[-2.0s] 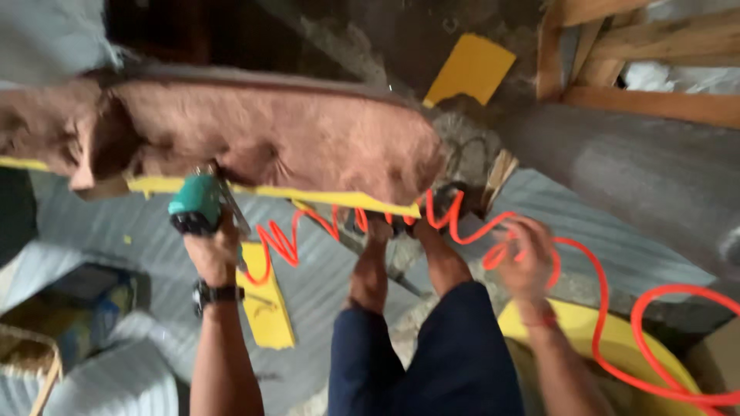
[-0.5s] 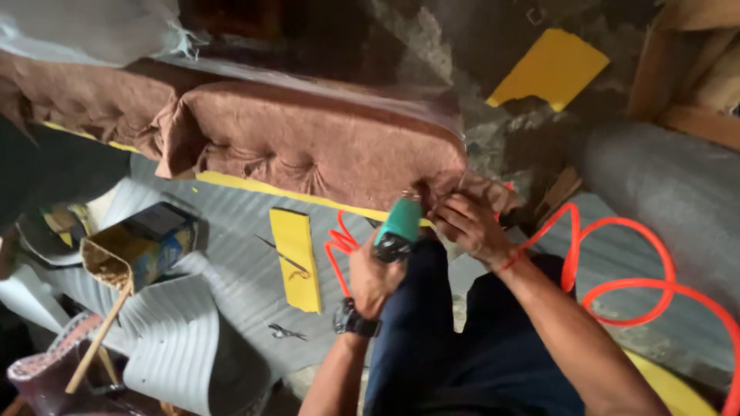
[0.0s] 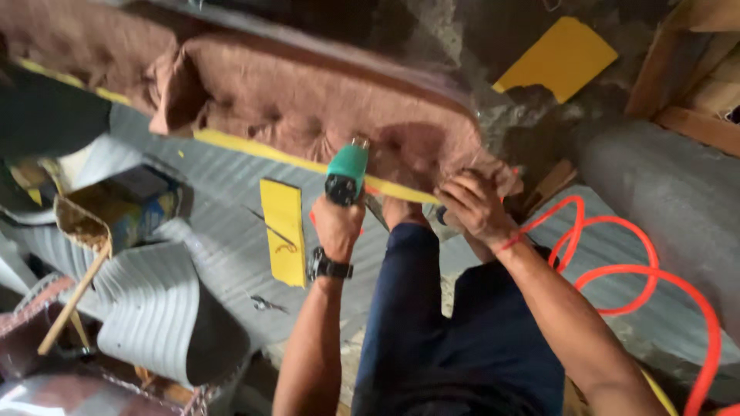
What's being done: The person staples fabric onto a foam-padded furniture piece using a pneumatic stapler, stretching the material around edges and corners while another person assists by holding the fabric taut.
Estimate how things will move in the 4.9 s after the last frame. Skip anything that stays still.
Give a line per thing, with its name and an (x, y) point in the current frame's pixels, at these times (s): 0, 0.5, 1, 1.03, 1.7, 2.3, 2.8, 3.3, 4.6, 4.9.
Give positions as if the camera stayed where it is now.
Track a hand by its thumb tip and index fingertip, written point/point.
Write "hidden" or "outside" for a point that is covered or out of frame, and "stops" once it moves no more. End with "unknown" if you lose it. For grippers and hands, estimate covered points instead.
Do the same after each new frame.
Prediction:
teal pneumatic stapler: (347, 171) (287, 257) (269, 252) (266, 252) (213, 201) (222, 154) (251, 169) (266, 173) (246, 136) (234, 174)
orange coiled air hose: (567, 231) (375, 212) (324, 205) (319, 199) (264, 169) (276, 168) (303, 178) (316, 186) (179, 163) (210, 179)
brown upholstery fabric: (341, 116) (340, 123) (311, 103) (311, 103) (248, 93) (292, 94) (294, 82) (307, 93) (353, 111) (306, 91)
left hand: (362, 187)/(352, 195) (306, 262)/(297, 266) (279, 259)/(275, 261) (275, 259)/(271, 258) (218, 215)/(217, 205) (234, 140)/(241, 148) (272, 165)/(277, 171) (284, 165)/(289, 171) (244, 161)/(233, 132) (244, 186)/(241, 187)
right hand: (449, 205)/(439, 192) (427, 202)/(432, 186) (344, 140)/(338, 125) (320, 136)/(308, 117) (229, 128)/(213, 123) (245, 121)/(256, 113) (246, 118)/(261, 110) (254, 109)/(270, 110) (295, 142)/(292, 132) (230, 87)/(226, 76)

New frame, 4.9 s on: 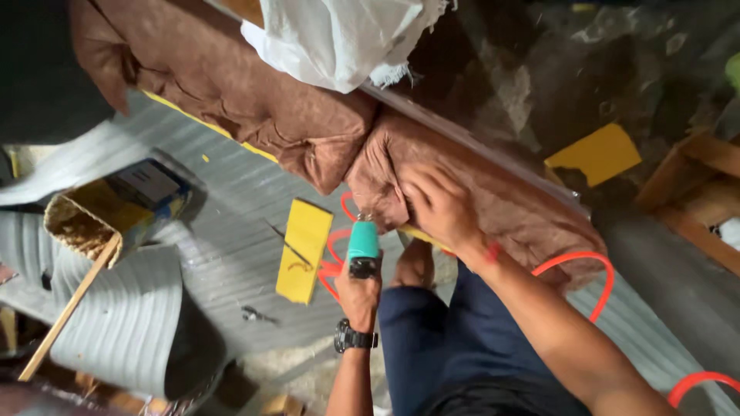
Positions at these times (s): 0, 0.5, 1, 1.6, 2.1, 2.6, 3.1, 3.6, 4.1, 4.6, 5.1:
teal pneumatic stapler: (363, 246) (358, 266) (398, 263) (391, 203) (380, 192) (380, 186) (393, 191) (392, 186) (407, 187) (402, 185) (394, 184)
orange coiled air hose: (338, 248) (358, 229) (347, 250) (555, 339) (506, 295) (507, 304) (516, 294) (534, 315) (492, 276) (520, 297) (522, 289)
brown upholstery fabric: (480, 202) (486, 189) (469, 206) (480, 212) (482, 209) (513, 220) (482, 203) (486, 199) (478, 191) (499, 210) (489, 203)
left hand: (380, 264)/(366, 258) (374, 277)/(363, 279) (413, 277)/(403, 248) (453, 251)/(436, 224) (455, 249)/(444, 247) (453, 244)/(444, 237) (451, 243)/(440, 232) (443, 240)/(434, 242) (453, 240)/(449, 222) (452, 238)/(446, 225) (464, 249)/(450, 238)
right hand: (413, 188)/(410, 177) (359, 179)/(356, 136) (523, 252)/(570, 225) (568, 303)/(567, 298) (512, 284)/(534, 275) (572, 289)/(570, 301) (582, 252)/(597, 244) (583, 254)/(609, 253) (599, 239)/(605, 250) (545, 269)/(611, 269) (498, 269)/(527, 254)

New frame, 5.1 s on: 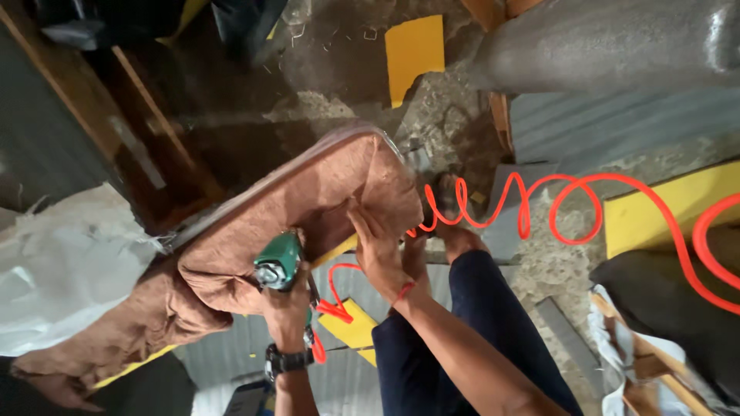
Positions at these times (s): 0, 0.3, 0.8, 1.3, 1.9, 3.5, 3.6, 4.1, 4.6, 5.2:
teal pneumatic stapler: (279, 260) (359, 228) (363, 203) (345, 320) (358, 322) (318, 268) stops
orange coiled air hose: (462, 202) (468, 218) (465, 191) (460, 201) (429, 264) (354, 275) stops
long knife with cord loop: (366, 343) (366, 343) (366, 343) (366, 343) (366, 343) (366, 343) (366, 343) (366, 343) (337, 338) (266, 328)
brown upholstery fabric: (301, 210) (299, 211) (300, 200) (304, 214) (304, 214) (263, 273) (269, 265) (265, 270) (260, 275) (276, 281)
left hand: (304, 263)/(298, 265) (358, 243)/(348, 215) (362, 209)/(355, 197) (363, 328)/(351, 340) (371, 325)/(352, 329) (245, 302)/(247, 298) (258, 277)/(265, 275) (347, 304)/(345, 305) unknown
right hand: (361, 238)/(352, 210) (363, 253)/(357, 244) (365, 263)/(367, 258) (382, 283)/(362, 260) (327, 219)/(308, 199) (224, 284)/(216, 289) (224, 273)/(216, 278) unknown

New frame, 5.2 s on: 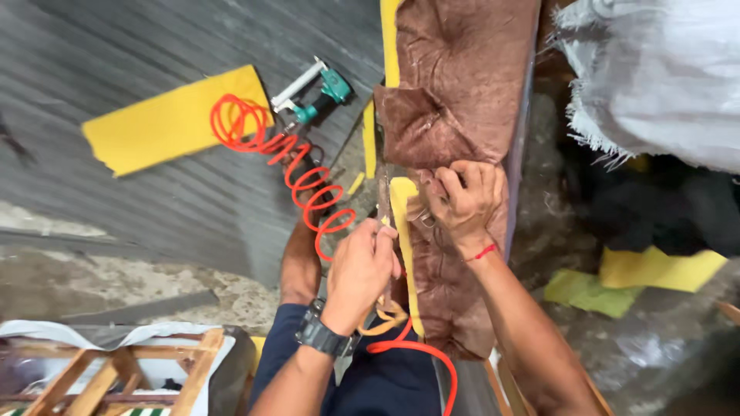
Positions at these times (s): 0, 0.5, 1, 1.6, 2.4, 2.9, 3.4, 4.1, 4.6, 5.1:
long knife with cord loop: (384, 214) (381, 198) (399, 213) (382, 203) (427, 241) (438, 245) (426, 245) (439, 239) (440, 238) (440, 245)
brown upholstery fabric: (451, 272) (471, 261) (465, 266) (453, 261) (481, 261) (501, 270) (503, 267) (497, 254) (499, 241) (503, 234)
left hand: (387, 230)/(393, 238) (397, 209)/(399, 228) (408, 223)/(397, 239) (392, 211)/(390, 225) (430, 315)/(423, 320) (452, 299)/(437, 288) (432, 263)/(423, 264) (440, 251)/(432, 250) (438, 244)/(435, 257) (449, 258)/(442, 265)
right hand: (429, 177)/(438, 173) (423, 175)/(436, 170) (424, 180)/(436, 174) (427, 170)/(442, 172) (456, 206)/(457, 201) (458, 207)/(459, 198) (460, 203)/(460, 195) (468, 260)/(455, 247) (477, 259)/(470, 250) (481, 260)/(479, 254)

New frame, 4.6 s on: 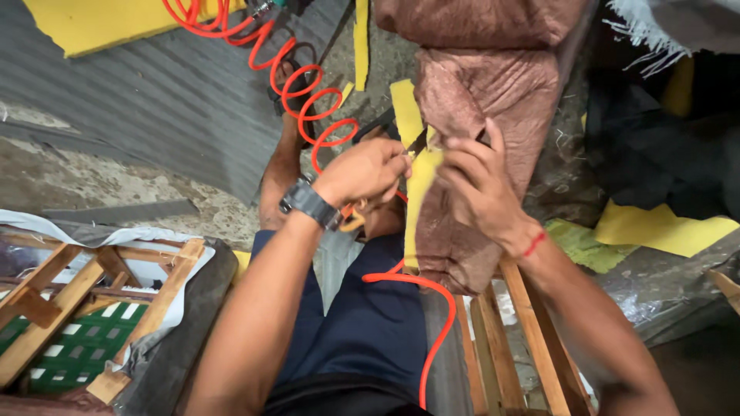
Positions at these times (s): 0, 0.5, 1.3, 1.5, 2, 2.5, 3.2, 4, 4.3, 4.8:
long knife with cord loop: (412, 153) (415, 164) (414, 225) (408, 225) (404, 242) (417, 250) (414, 262) (416, 282) (424, 272) (414, 285)
brown upholstery fabric: (480, 162) (486, 154) (486, 159) (477, 167) (454, 196) (465, 196) (477, 197) stops
long yellow foam strip: (407, 121) (407, 121) (407, 121) (407, 121) (407, 121) (407, 121) (391, 233) (388, 277) (407, 269) (413, 264)
left hand: (406, 159)/(402, 176) (422, 180)/(413, 188) (413, 243)/(402, 244) (415, 241)/(405, 240) (403, 252)/(395, 250) (411, 263)/(404, 259) (410, 280)/(410, 271) (412, 300)/(408, 283) (420, 297)/(420, 285) (404, 313)/(404, 301)
right hand: (452, 184)/(444, 172) (457, 187)/(455, 179) (444, 220)/(440, 216) (437, 231)/(434, 223) (414, 230)/(411, 226) (418, 230)/(408, 222) (393, 198)/(381, 196) (397, 266)/(381, 248) (415, 256)/(407, 250) (404, 255)/(395, 249)

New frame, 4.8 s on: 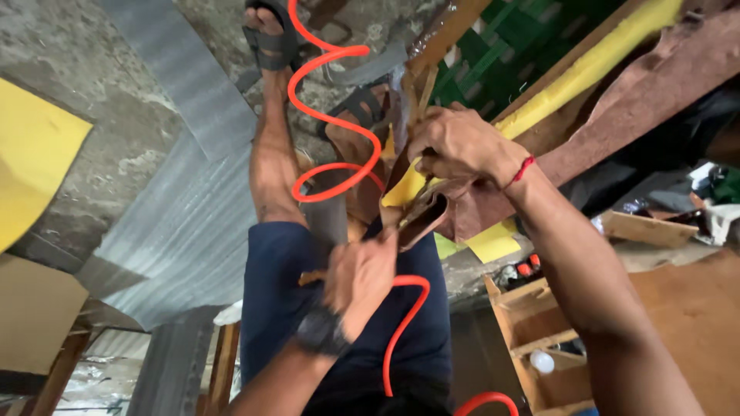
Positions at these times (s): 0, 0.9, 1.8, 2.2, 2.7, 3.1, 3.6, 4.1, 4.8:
long knife with cord loop: (414, 211) (387, 107) outside outside outside outside outside outside outside
long yellow foam strip: (406, 187) outside outside outside outside outside outside outside hidden
left hand: (384, 244)/(386, 229) (387, 157)/(385, 162) outside unknown
right hand: (425, 168)/(410, 156) (514, 80)/(584, 19) outside outside outside outside outside outside outside

